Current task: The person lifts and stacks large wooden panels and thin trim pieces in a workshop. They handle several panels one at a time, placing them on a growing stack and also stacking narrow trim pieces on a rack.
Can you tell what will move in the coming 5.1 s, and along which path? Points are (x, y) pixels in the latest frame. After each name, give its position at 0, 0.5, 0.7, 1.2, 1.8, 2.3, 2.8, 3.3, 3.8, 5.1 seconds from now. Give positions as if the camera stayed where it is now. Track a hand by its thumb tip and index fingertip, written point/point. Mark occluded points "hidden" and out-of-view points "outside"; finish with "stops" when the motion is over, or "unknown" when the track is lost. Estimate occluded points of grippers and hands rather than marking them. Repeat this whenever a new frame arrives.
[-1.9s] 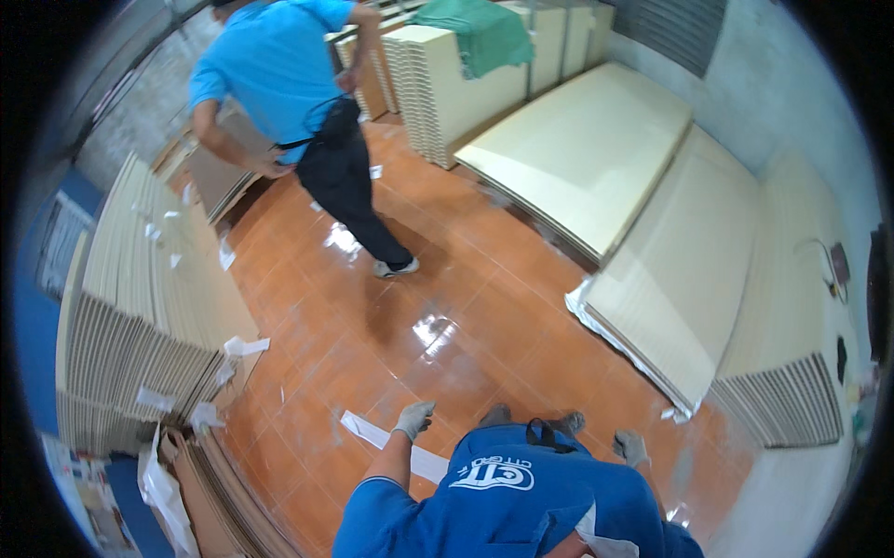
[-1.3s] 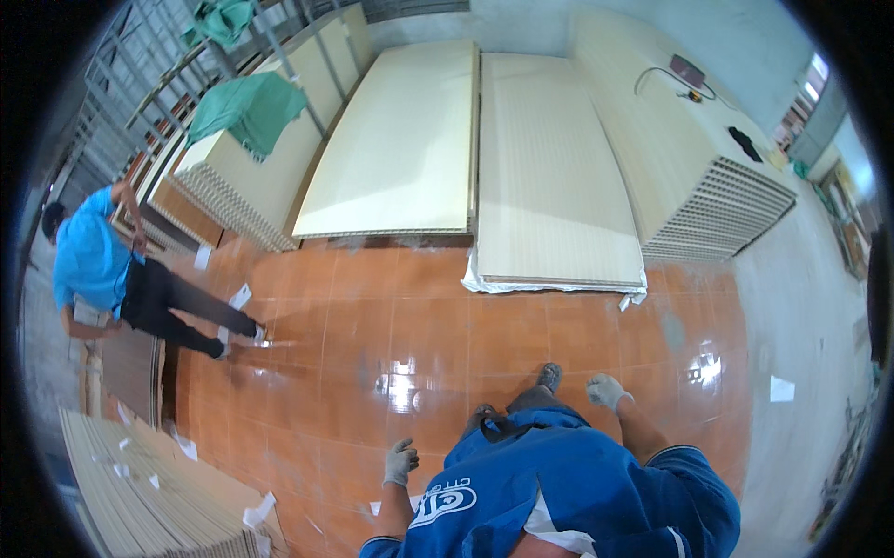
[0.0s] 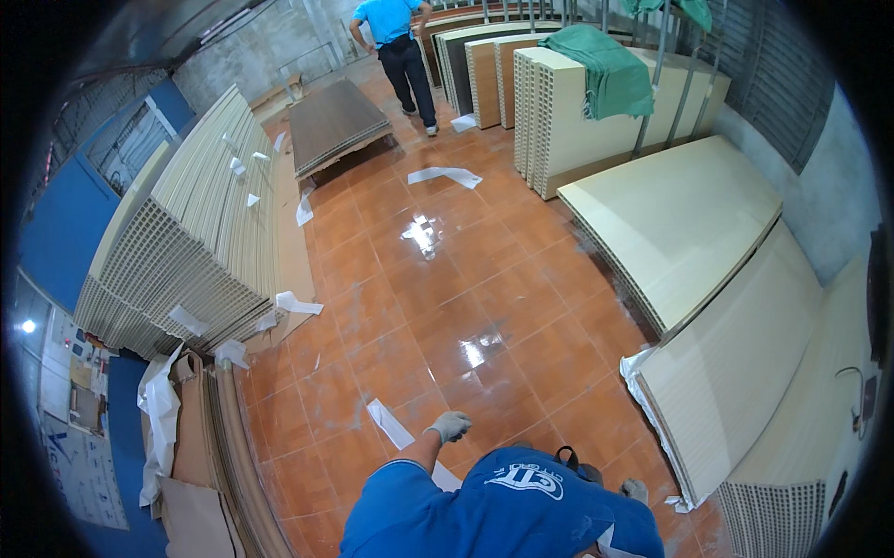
left hand: (471, 422)/(471, 423) (481, 377)/(483, 379) (476, 356)/(478, 359) (443, 379)/(447, 387) (357, 245)/(359, 248) (358, 226)/(362, 230) (299, 168)/(300, 170) (323, 154)/(325, 157) (304, 141)/(304, 142) (286, 157)/(288, 162)
right hand: (626, 483)/(625, 491) (631, 455)/(632, 466) (654, 411)/(652, 421) (541, 221)/(544, 225) (510, 220)/(515, 224) (413, 132)/(417, 134) (414, 159)/(417, 161) (380, 102)/(382, 103) (360, 105)/(362, 107) (344, 110)/(346, 115)

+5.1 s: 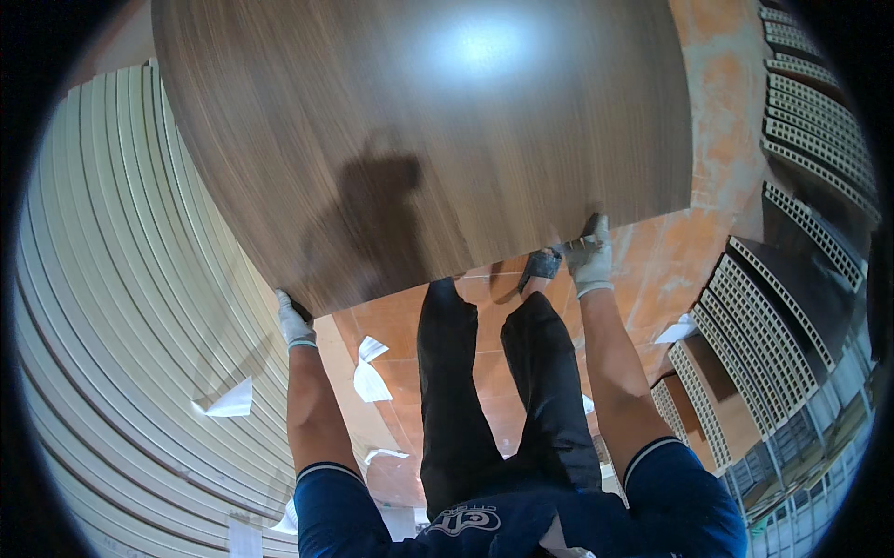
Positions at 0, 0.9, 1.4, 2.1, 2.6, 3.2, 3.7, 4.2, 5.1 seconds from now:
large brown wood-grain panel with cream edges: (433, 112) outside outside hidden hidden hidden hidden hidden hidden
left hand: (279, 290)/(291, 291) (312, 280)/(328, 274) (314, 309)/(332, 294) (422, 386)/(422, 335) (457, 352)/(423, 285) (770, 345)/(720, 325) (848, 339)/(831, 328) unknown
right hand: (605, 216)/(591, 210) (702, 261)/(675, 233) (767, 282)/(748, 249) (778, 290)/(749, 268) (793, 269)/(766, 244) (826, 227)/(803, 213) (836, 196)/(816, 183) (840, 183)/(821, 169) unknown

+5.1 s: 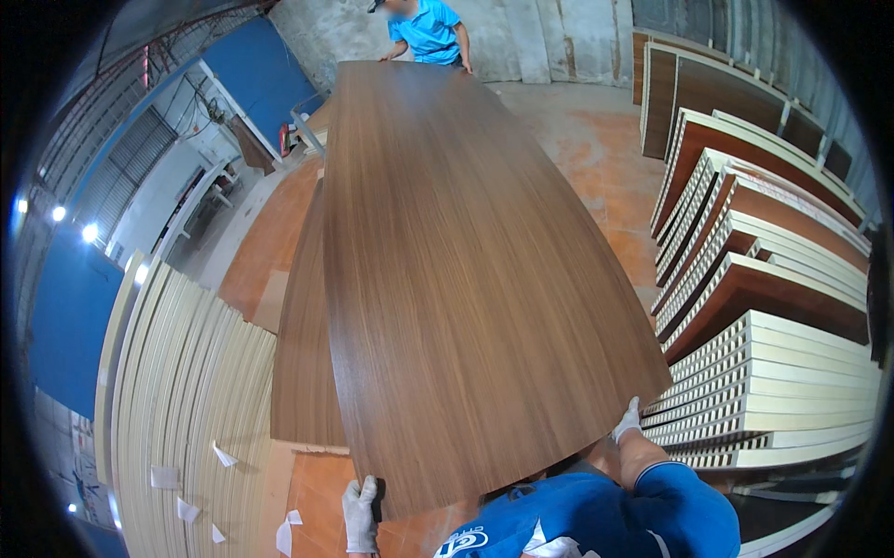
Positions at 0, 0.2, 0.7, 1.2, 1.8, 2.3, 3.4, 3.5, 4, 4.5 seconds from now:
large brown wood-grain panel with cream edges: (464, 265) (462, 250) (465, 198) (505, 167) (502, 84) (544, 99) (563, 64) (564, 62) (548, 44) (559, 43)
left hand: (374, 477)/(375, 485) (382, 455)/(380, 466) (422, 374)/(423, 392) (472, 214)/(465, 204) (604, 92)/(605, 89) (617, 60)/(608, 67) (634, 37)/(635, 34) (635, 33)/(636, 30) (641, 29)/(640, 26) (645, 32)/(643, 29)
right hand: (637, 397)/(619, 405) (638, 374)/(619, 382) (638, 308)/(622, 320) (663, 225)/(654, 240) (652, 180)/(642, 191) (649, 151)/(639, 159) (643, 121)/(637, 129) (645, 122)/(640, 130) (647, 119)/(642, 126) (643, 112)/(638, 118)

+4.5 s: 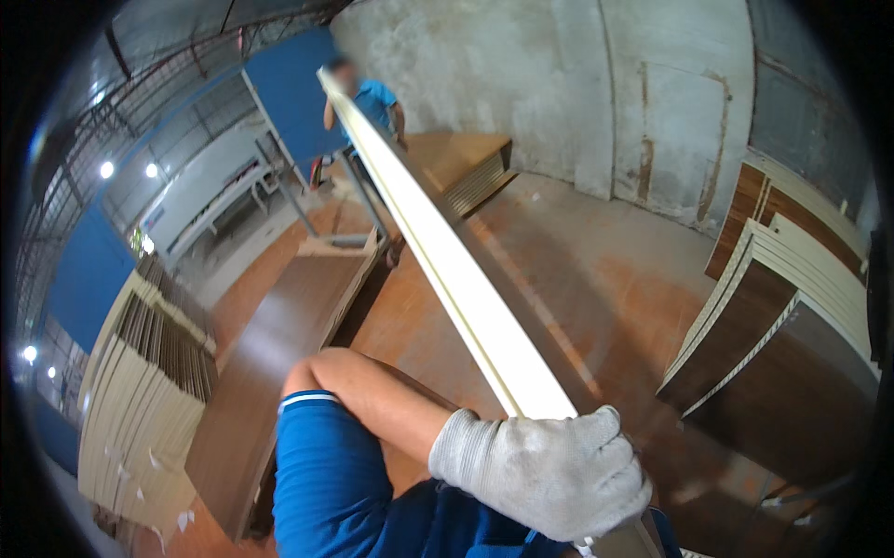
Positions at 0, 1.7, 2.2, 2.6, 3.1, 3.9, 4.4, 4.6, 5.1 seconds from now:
large brown wood-grain panel with cream edges: (468, 272) (532, 349) (519, 335) (543, 331) (554, 333) (616, 345) (708, 431) (725, 456) (686, 388)
left hand: (603, 502)/(626, 473) (639, 481)/(649, 475) (654, 476)/(660, 475) (669, 387)/(680, 369) (669, 397)/(679, 380) (728, 397)/(739, 380) (772, 426)/(782, 408) (780, 431)/(786, 415) (787, 418)/(790, 404)
right hand: (635, 418)/(624, 418) (652, 465)/(648, 459) (659, 470)/(654, 465) (700, 457)/(696, 449) (706, 463)/(705, 460) (777, 434)/(750, 447) (793, 462)/(782, 460) (794, 475)/(788, 473) (801, 453)/(777, 457)

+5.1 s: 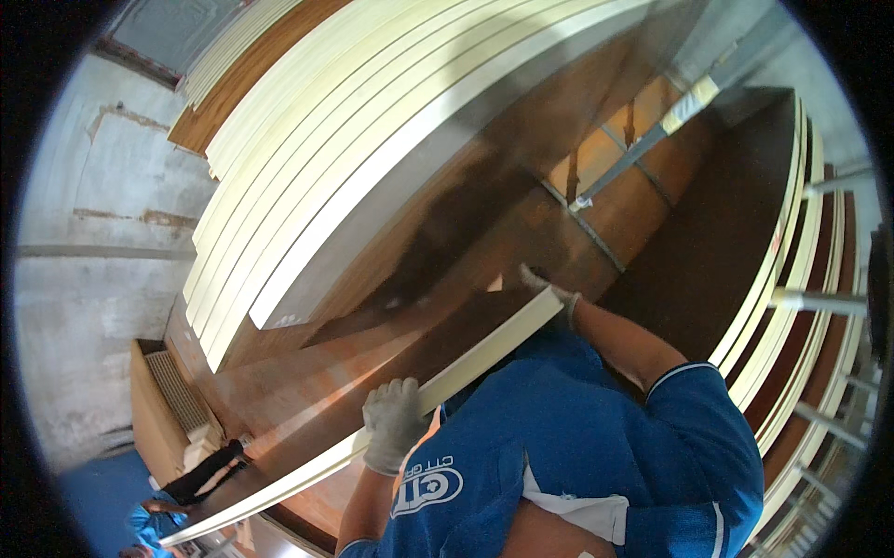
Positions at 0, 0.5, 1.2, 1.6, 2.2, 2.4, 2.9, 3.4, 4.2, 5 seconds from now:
large brown wood-grain panel with cream edges: (360, 416) (358, 402) (419, 299) (443, 286) (456, 267) (451, 259) (538, 176) (516, 218) stops
left hand: (427, 401)/(411, 394) (419, 374)/(407, 368) (537, 183)/(526, 151) (566, 162)/(552, 141) (584, 125)/(569, 110) (584, 117)/(570, 103) (609, 145)/(596, 119) (495, 353)/(492, 360) (488, 346)/(483, 356) (470, 319)/(436, 329)
right hand: (524, 266)/(505, 292) (516, 255)/(510, 269) (597, 109)/(587, 115) (613, 109)/(600, 111) (632, 80)/(615, 79) (632, 76)/(618, 76) (611, 136)/(601, 143) (607, 201)/(604, 203) (587, 206)/(589, 208) (583, 199)/(588, 204)

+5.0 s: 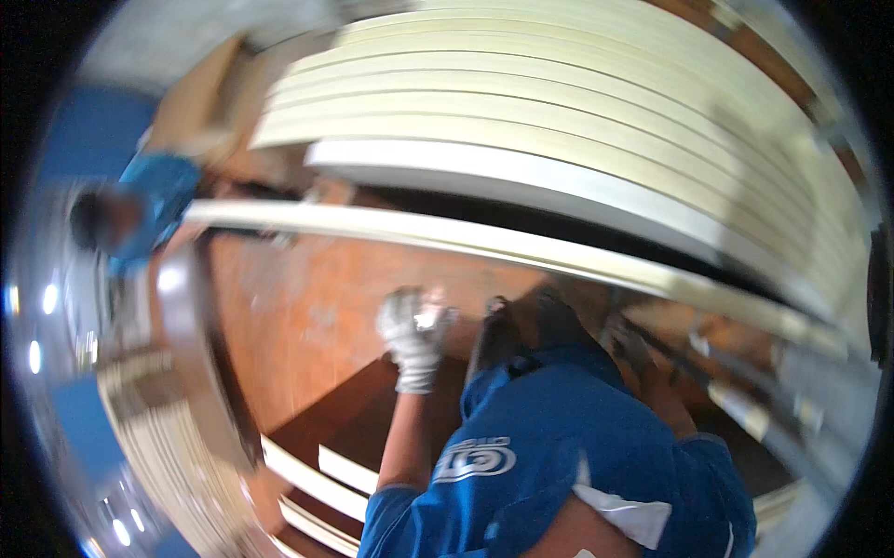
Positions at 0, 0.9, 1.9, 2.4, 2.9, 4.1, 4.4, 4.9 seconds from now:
left hand: (446, 312)/(420, 292) (310, 339)/(299, 336) (294, 372)/(306, 372) (262, 416)/(267, 415) (276, 429)/(279, 428) (290, 530)/(293, 529) (251, 527)/(253, 527) (220, 491)/(224, 491)
right hand: (616, 334)/(614, 340) (386, 292)/(396, 288) (239, 292)/(245, 287) (246, 303)/(251, 297) (193, 389)/(196, 386) (220, 472)/(222, 470) (236, 484)/(240, 483) (238, 479)/(240, 480)

